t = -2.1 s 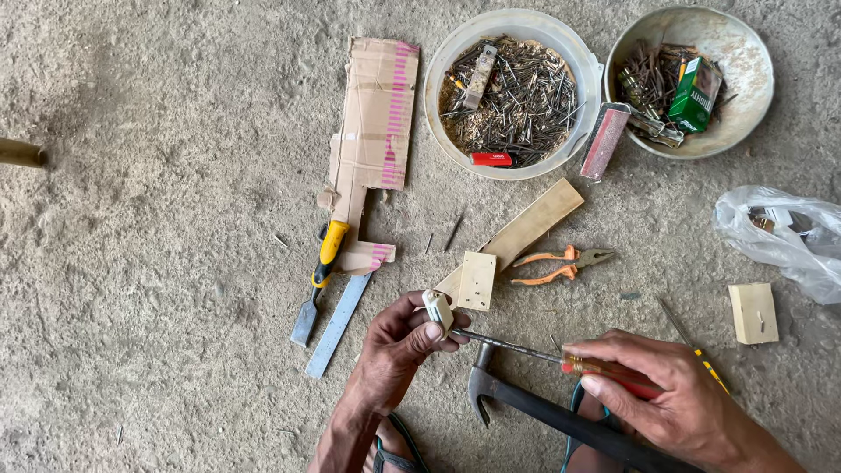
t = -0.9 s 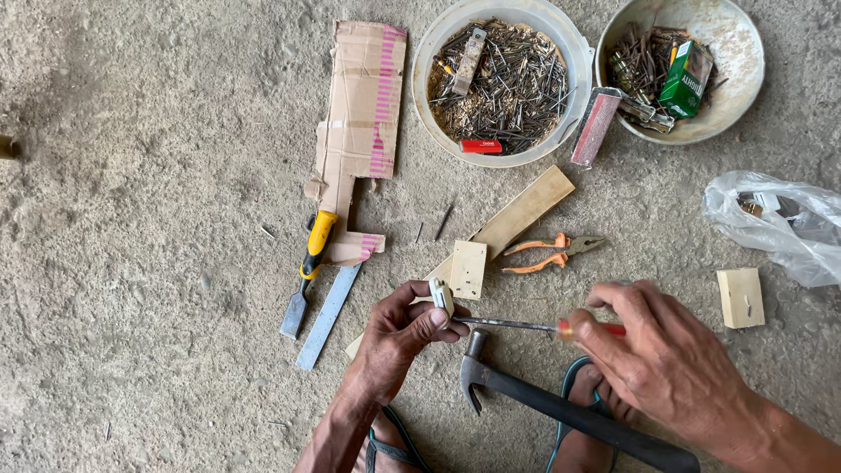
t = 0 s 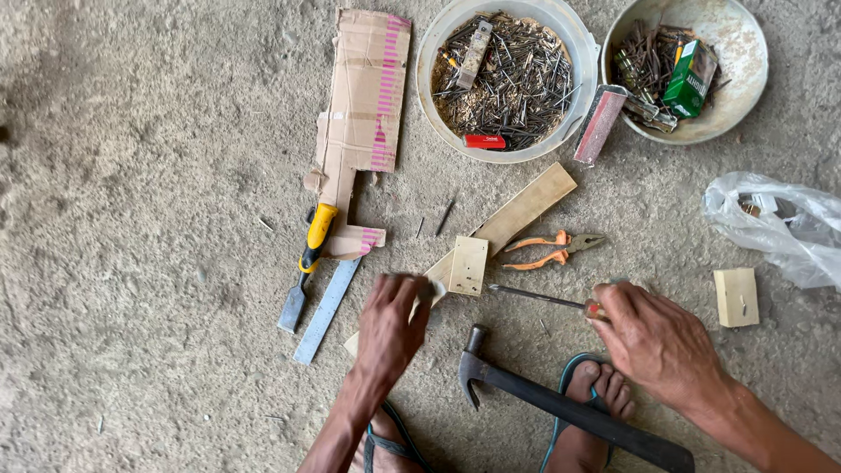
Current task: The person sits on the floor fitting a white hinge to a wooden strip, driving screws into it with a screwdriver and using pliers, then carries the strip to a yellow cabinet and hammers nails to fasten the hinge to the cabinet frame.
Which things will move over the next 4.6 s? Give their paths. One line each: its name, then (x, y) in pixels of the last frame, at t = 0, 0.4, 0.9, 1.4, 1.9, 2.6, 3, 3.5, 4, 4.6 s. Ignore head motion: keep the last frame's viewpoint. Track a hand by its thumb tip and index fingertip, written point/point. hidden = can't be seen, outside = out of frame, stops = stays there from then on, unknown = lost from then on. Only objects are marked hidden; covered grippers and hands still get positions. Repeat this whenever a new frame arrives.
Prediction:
red-handled screwdriver: (586, 307) (607, 317) (623, 308) (599, 301) stops
small white hinge: (432, 289) (439, 260) (464, 242) (545, 214) (539, 257) (532, 267) (531, 269) (531, 272) (519, 265) (510, 269)
left hand: (432, 298)/(434, 292) (436, 276)/(430, 269) (463, 250)/(454, 230) (549, 230)/(532, 212) (519, 274)/(512, 263) (517, 275)/(512, 268) (519, 280)/(507, 266) (527, 284)/(526, 260) (511, 276)/(509, 257) (507, 284)/(499, 262)
right hand: (596, 323)/(604, 307) (626, 326)/(636, 312) (646, 302)/(650, 290) (648, 265)/(661, 228) (540, 263)/(537, 256) (535, 275)/(533, 266) (530, 276)/(536, 261) (529, 282)/(539, 256) (545, 273)/(533, 251) (543, 271)/(549, 271)

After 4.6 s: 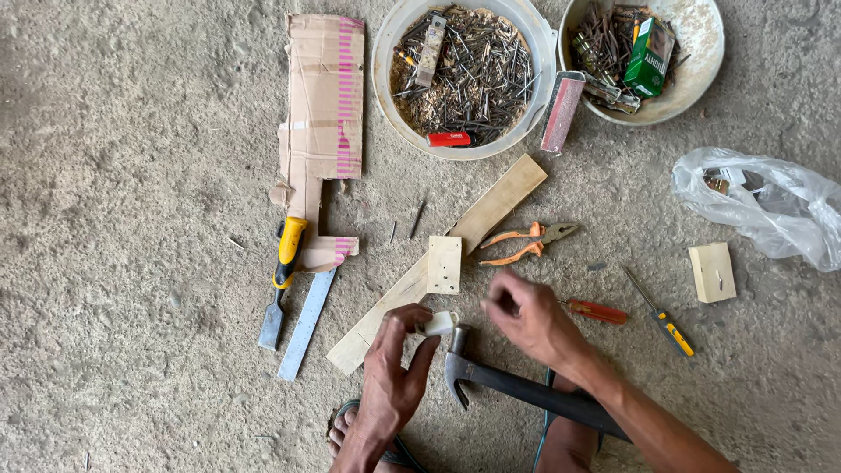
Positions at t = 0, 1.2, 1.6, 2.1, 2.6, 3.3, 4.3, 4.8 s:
small white hinge: (440, 323) (442, 321) (441, 325) (467, 263) (489, 160) (486, 138) (482, 163) (494, 181)
left hand: (438, 339)/(426, 317) (432, 325)/(432, 319) (430, 327)/(433, 323) (431, 309)/(431, 293) (403, 236)/(408, 226) (479, 136)/(484, 120) (476, 162)/(478, 153) (484, 184)/(477, 177)
right hand: (487, 307)/(494, 307) (448, 342)/(452, 329) (452, 344)/(444, 323) (469, 280)/(469, 259) (486, 170)/(482, 156) (486, 153)/(486, 138) (486, 165)/(479, 148) (492, 197)/(490, 169)

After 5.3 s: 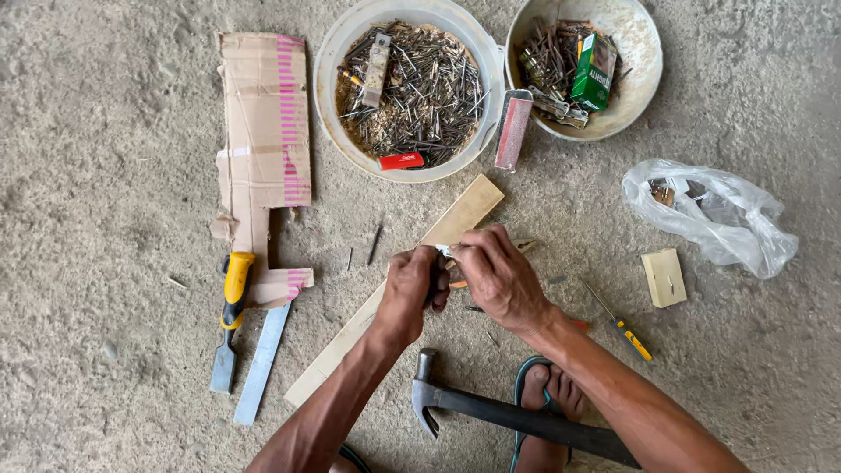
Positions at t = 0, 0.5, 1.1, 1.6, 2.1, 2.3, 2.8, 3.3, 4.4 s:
small white hinge: (445, 251) (455, 248) (441, 263) (436, 277) (412, 289) (408, 287) (419, 263) (429, 255) (430, 236)
small wooden block with holes: (409, 300) (409, 300) (409, 300) (409, 300) (398, 304) (401, 302) (402, 287) (410, 282) (410, 267)
left hand: (429, 246)/(441, 268) (415, 265)/(422, 267) (420, 263)/(425, 279) (424, 319)/(380, 287) (414, 328)/(379, 282) (421, 322)/(388, 269) (429, 286)/(403, 247) (445, 270)/(417, 237) (443, 249)/(418, 219)
right hand: (461, 257)/(461, 252) (456, 260)/(463, 246) (442, 269)/(445, 260) (436, 289)/(439, 262) (412, 305)/(417, 281) (409, 307)/(414, 279) (478, 295)/(479, 277) (483, 301)/(482, 284) (474, 283)/(472, 267)

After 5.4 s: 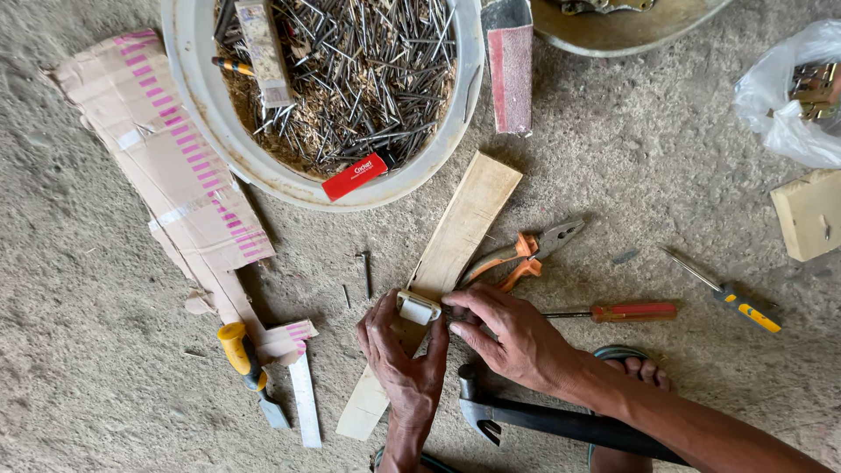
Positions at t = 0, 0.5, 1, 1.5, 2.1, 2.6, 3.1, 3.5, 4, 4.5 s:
small white hinge: (418, 309) (415, 312) (408, 316) (404, 321) (405, 317) (405, 315) (401, 327) (390, 404) outside outside
small wooden block with holes: (410, 330) (411, 331) (407, 334) (404, 336) (406, 333) (406, 331) (406, 339) (408, 361) (409, 390) (409, 390)
left hand: (441, 318)/(394, 291) (437, 321)/(390, 294) (433, 328)/(387, 299) (427, 332)/(380, 303) (430, 328)/(381, 299) (429, 326)/(381, 299) (425, 337)/(377, 314) (419, 409)/(364, 390) outside/(340, 464) outside
right hand: (454, 331)/(447, 301) (451, 337)/(442, 309) (441, 339)/(435, 312) (441, 340)/(435, 312) (443, 336)/(433, 305) (442, 336)/(430, 308) (433, 349)/(424, 318) (439, 410)/(426, 374) (437, 458)/(418, 425) outside/(413, 461)

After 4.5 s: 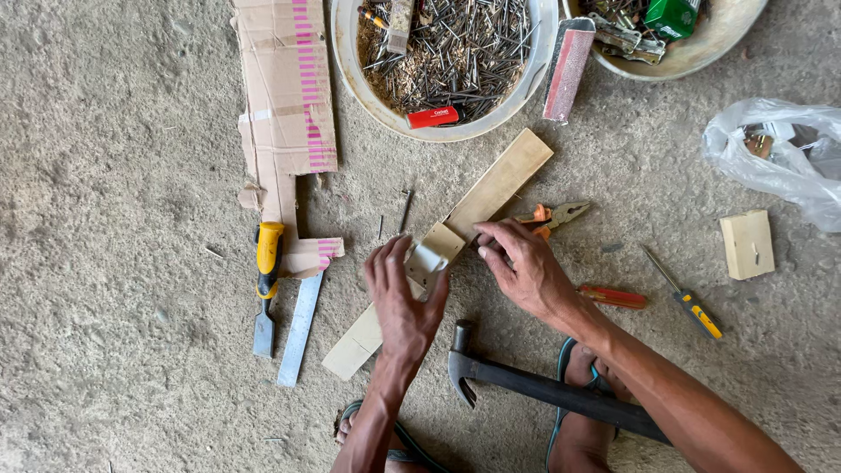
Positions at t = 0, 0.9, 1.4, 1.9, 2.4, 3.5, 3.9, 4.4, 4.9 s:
small white hinge: (426, 259) (459, 237) (460, 237) (464, 227) (465, 191) (445, 216) (451, 236) (449, 231) (438, 227)
left hand: (449, 268)/(408, 231) (481, 249)/(445, 210) (479, 248)/(443, 211) (480, 239)/(447, 204) (477, 210)/(451, 169) (471, 230)/(430, 187) (471, 247)/(437, 207) (471, 242)/(437, 198) (372, 187)/(370, 174)
right hand: (474, 247)/(468, 220) (491, 259)/(486, 228) (489, 262)/(484, 230) (488, 249)/(485, 220) (469, 189)/(475, 184) (452, 221)/(459, 217) (444, 240)/(453, 235) (442, 234)/(452, 231) (435, 227)/(445, 224)

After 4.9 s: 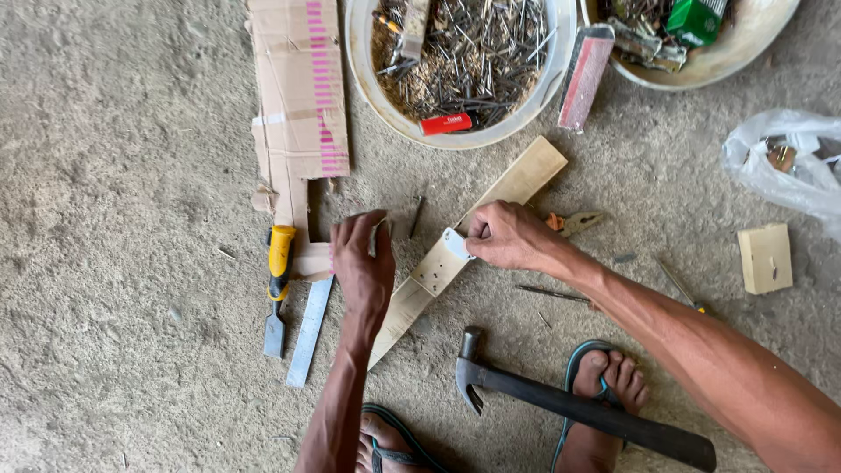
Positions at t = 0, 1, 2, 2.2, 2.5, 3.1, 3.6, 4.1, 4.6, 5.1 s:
red-handled screwdriver: (578, 298) (578, 298) (578, 298) (578, 298) (578, 298) (578, 298) (578, 298) (578, 298) (602, 301) (519, 305)
small white hinge: (456, 243) (475, 240) (487, 228) (485, 228) (482, 228) (476, 192) (483, 178) (480, 183) (457, 222) (397, 265)
small wooden block with holes: (439, 268) (439, 268) (444, 246) (441, 246) (439, 247) (437, 249) (436, 243) (438, 248) (452, 256) (438, 267)
left hand: (393, 204)/(390, 191) (469, 272)/(469, 262) (501, 250)/(495, 238) (501, 250)/(499, 240) (492, 259)/(498, 243) (494, 209)/(467, 170) (499, 196)/(476, 157) (492, 199)/(469, 163) (473, 236)/(442, 200) (419, 273)/(383, 234)
right hand: (453, 243)/(463, 240) (478, 244)/(484, 243) (492, 233)/(497, 229) (492, 232)/(498, 230) (490, 232)/(496, 230) (489, 196)/(491, 197) (498, 187)/(493, 186) (508, 207)/(500, 203) (604, 305)/(606, 283) (499, 349)/(482, 314)

